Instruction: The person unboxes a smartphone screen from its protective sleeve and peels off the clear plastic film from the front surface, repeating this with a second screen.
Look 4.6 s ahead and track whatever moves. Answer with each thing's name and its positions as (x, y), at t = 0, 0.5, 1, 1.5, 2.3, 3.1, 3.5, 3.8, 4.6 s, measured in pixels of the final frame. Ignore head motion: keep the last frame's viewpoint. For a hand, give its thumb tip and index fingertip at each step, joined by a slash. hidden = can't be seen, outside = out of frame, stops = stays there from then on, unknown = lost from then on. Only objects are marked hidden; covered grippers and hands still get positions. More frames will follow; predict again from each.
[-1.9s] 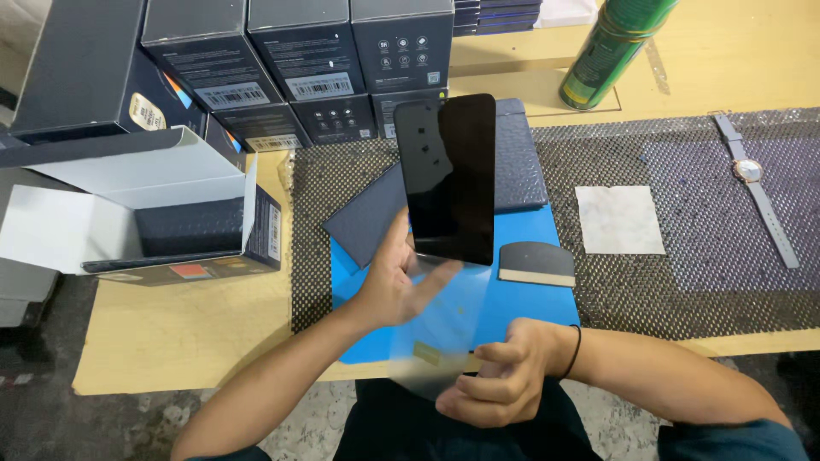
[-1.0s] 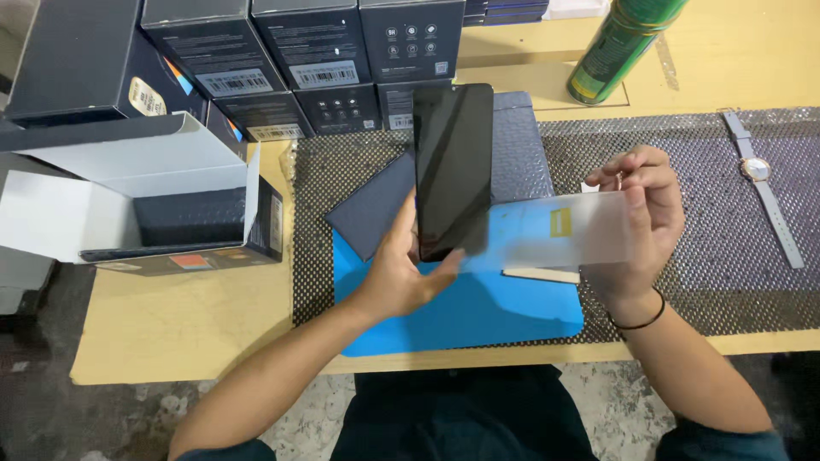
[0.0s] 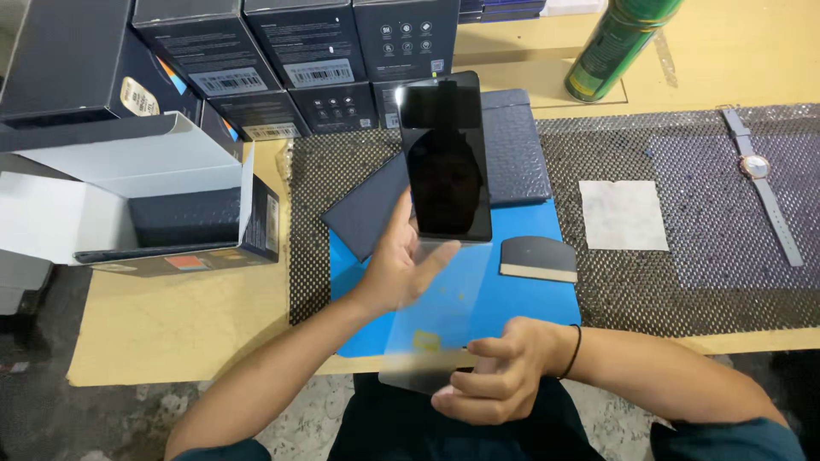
black smartphone screen: (445, 158) (479, 189) (501, 213) (504, 214) (501, 218) (475, 194) (480, 197) (497, 213) (498, 211)
clear plastic film with yellow sticker: (436, 314) (509, 246) (516, 215) (518, 214) (508, 215) (475, 191) (480, 194) (497, 210) (499, 209)
left hand: (456, 242)/(432, 172) (469, 263)/(460, 202) (486, 276)/(484, 215) (486, 279)/(489, 217) (484, 279)/(485, 215) (468, 259)/(459, 199) (471, 265)/(461, 201) (476, 280)/(472, 215) (474, 270)/(478, 224)
right hand: (440, 393)/(437, 402) (555, 247)/(556, 244) (574, 162)/(577, 163) (575, 158)/(576, 158) (558, 154)/(556, 156) (496, 221)/(486, 218) (489, 221)/(480, 223) (532, 179)/(517, 173) (519, 183)/(500, 164)

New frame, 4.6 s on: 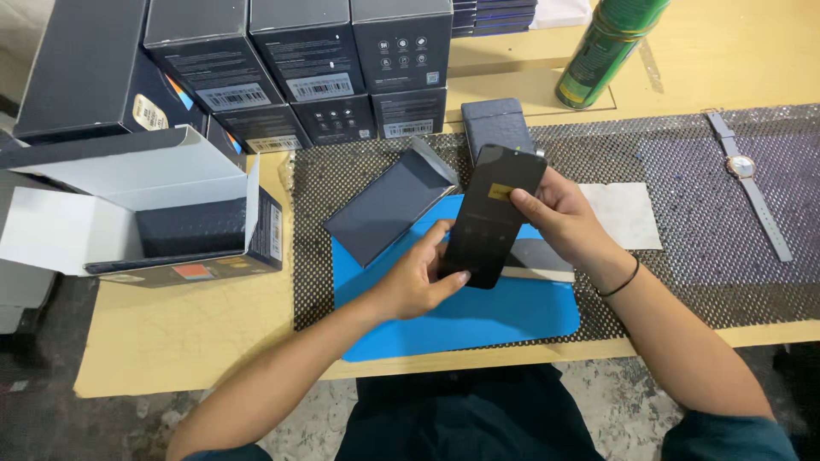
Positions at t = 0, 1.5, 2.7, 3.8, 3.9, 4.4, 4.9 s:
black smartphone screen: (491, 216) (500, 221) (525, 172) (515, 187) (507, 190) (488, 188) hidden
clear plastic film with yellow sticker: (492, 214) (502, 219) (528, 172) (517, 187) (511, 190) (488, 188) hidden
dark bubble-wrap sleeve: (389, 204) (410, 206) (415, 253) (423, 242) (422, 242) (418, 237) (423, 234)
left hand: (470, 274)/(473, 229) (432, 234)/(408, 176) (449, 270)/(437, 191) (463, 257)/(445, 194) (462, 254)/(444, 193) (458, 253)/(434, 192) (461, 251)/(434, 193)
right hand: (509, 189)/(491, 171) (527, 191)/(541, 150) (566, 184)/(614, 157) (549, 196)/(596, 163) (534, 203)/(587, 165) (506, 217)/(534, 158) (479, 228)/(478, 191)

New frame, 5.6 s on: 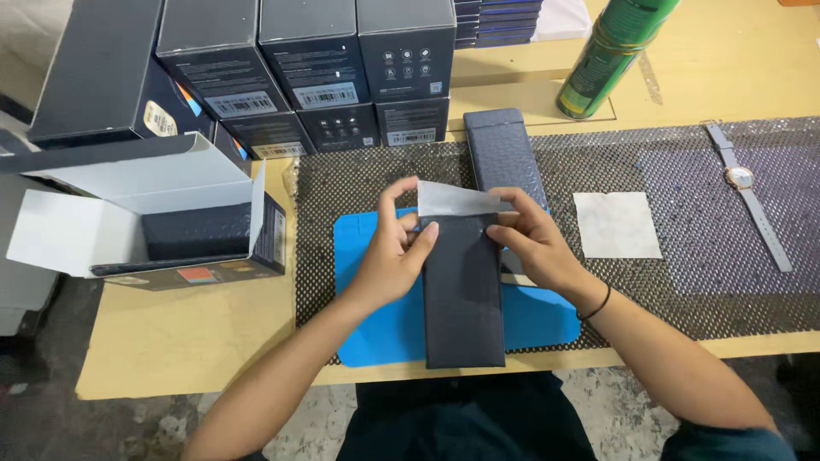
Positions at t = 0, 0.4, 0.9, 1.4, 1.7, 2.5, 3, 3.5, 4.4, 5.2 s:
dark bubble-wrap sleeve: (463, 284) (457, 284) (454, 295) (462, 298) (459, 298) (454, 280) (456, 277) (455, 233) (421, 261) (186, 240)
left hand: (424, 228)/(412, 187) (431, 230)/(446, 223) (424, 241)/(450, 227) (430, 251)/(448, 237) (448, 240)/(441, 225) (426, 228)/(432, 223) (434, 226)/(436, 215) (400, 198)/(396, 189) (372, 282)/(348, 262) (123, 242)/(154, 224)
right hand: (489, 228)/(476, 195) (495, 235)/(478, 230) (497, 245)/(469, 235) (474, 251)/(466, 233) (480, 241)/(460, 212) (505, 211)/(508, 212) (491, 213)/(497, 215) (504, 206)/(496, 189) (520, 262)/(514, 227) (506, 255)/(489, 244)

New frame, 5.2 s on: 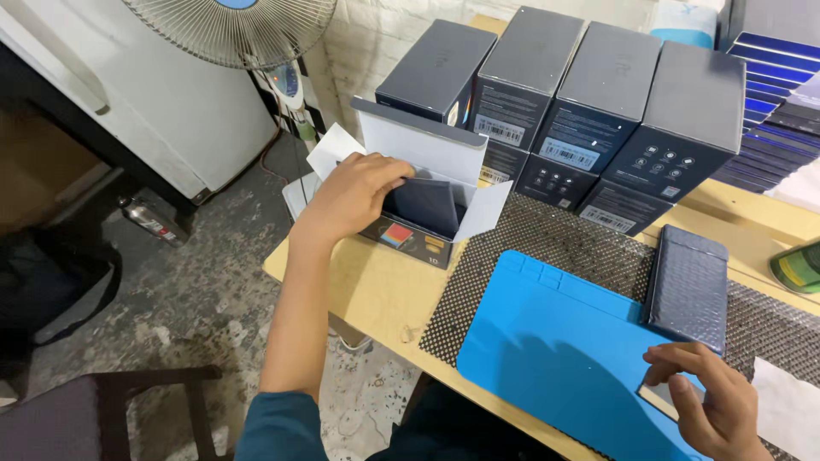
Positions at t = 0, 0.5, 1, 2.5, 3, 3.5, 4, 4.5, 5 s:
dark bubble-wrap sleeve: (416, 205) (441, 218) (439, 220) hidden hidden hidden hidden hidden hidden
dark bubble-wrap sleeve: (689, 288) (689, 288) (689, 288) (687, 283) (777, 260) (583, 307) (580, 353) (578, 352) (574, 360)
left hand: (379, 184)/(406, 183) (432, 200)/(425, 197) (437, 194)/(416, 197) (615, 362)/(598, 358) (623, 348)/(620, 333) (583, 280)/(574, 251) (610, 313)/(614, 312) (620, 317)/(614, 315) (626, 354)/(613, 315)
right hand: (675, 371)/(653, 351) (653, 373)/(633, 360) (650, 370)/(629, 358) (716, 307)/(739, 304) (797, 311)/outside (610, 369)/(629, 350) (651, 343)/(686, 288) (665, 339)/(659, 335) (667, 331)/(663, 337)

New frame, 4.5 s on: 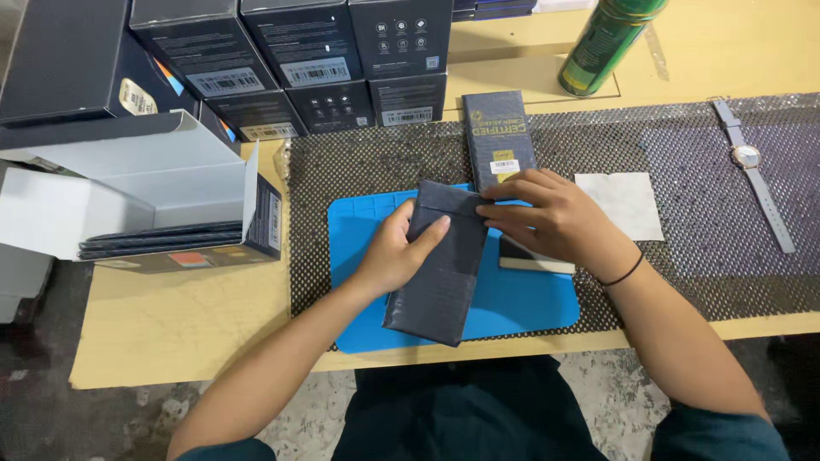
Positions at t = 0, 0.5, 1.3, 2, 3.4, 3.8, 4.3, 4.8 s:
dark bubble-wrap sleeve: (438, 264) (443, 270) (444, 270) (439, 274) (447, 285) stops
left hand: (446, 218)/(444, 216) (466, 249)/(448, 214) (466, 246)/(448, 214) (453, 249)/(428, 217) (479, 269)/(450, 235) stops
right hand: (489, 217)/(481, 217) (493, 204)/(492, 211) (485, 210)/(487, 212) (504, 174)/(481, 191) (452, 232)/(450, 217) (466, 211)/(468, 210) (476, 195)/(461, 197) (459, 209)/(458, 211)

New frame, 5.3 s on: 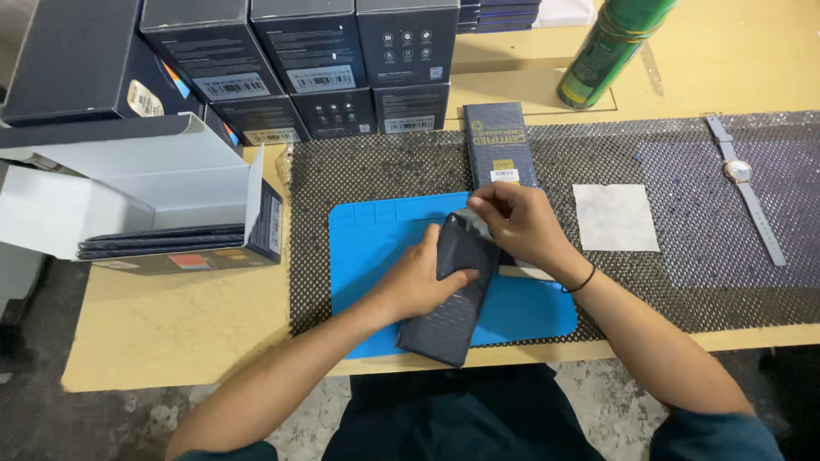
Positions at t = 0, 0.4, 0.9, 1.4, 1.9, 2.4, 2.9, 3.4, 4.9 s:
dark bubble-wrap sleeve: (450, 292) (450, 286) (448, 285) (447, 290) (446, 284) (445, 282) (447, 290) (443, 275) (435, 249)
left hand: (472, 274)/(450, 244) (475, 268)/(448, 239) (473, 264)/(448, 237) (475, 267)/(451, 229) (463, 264)/(437, 233) (468, 259)/(439, 228) (472, 270)/(446, 228) (469, 252)/(432, 216) (460, 248)/(438, 230)
right hand: (475, 203)/(472, 206) (458, 232)/(467, 194) (474, 213)/(482, 219) (479, 219)/(467, 219) (454, 237)/(465, 217) (465, 218)/(471, 215) (488, 223)/(473, 220) (475, 236)/(473, 209) (610, 136)/(545, 148)

